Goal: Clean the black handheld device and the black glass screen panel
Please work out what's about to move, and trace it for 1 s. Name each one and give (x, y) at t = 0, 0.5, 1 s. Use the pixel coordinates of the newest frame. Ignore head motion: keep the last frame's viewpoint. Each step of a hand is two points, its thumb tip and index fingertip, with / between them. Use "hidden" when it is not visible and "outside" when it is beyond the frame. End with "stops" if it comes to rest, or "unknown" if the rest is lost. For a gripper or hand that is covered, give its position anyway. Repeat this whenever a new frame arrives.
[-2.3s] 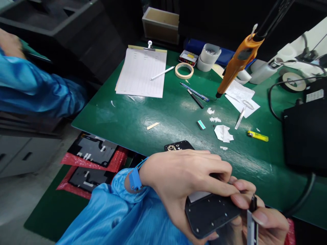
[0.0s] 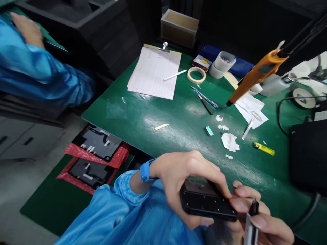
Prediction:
left hand: (210, 231)/(225, 209) (207, 222)/(218, 205) unknown

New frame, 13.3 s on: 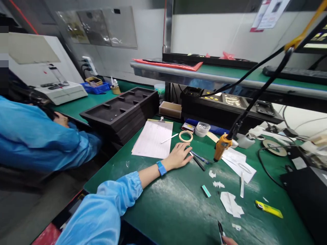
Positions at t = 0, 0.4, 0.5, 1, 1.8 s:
left hand: (192, 156)/(192, 148) (201, 205)/(198, 204) (203, 233)/(198, 227) (202, 220)/(214, 205) (202, 219)/(210, 208)

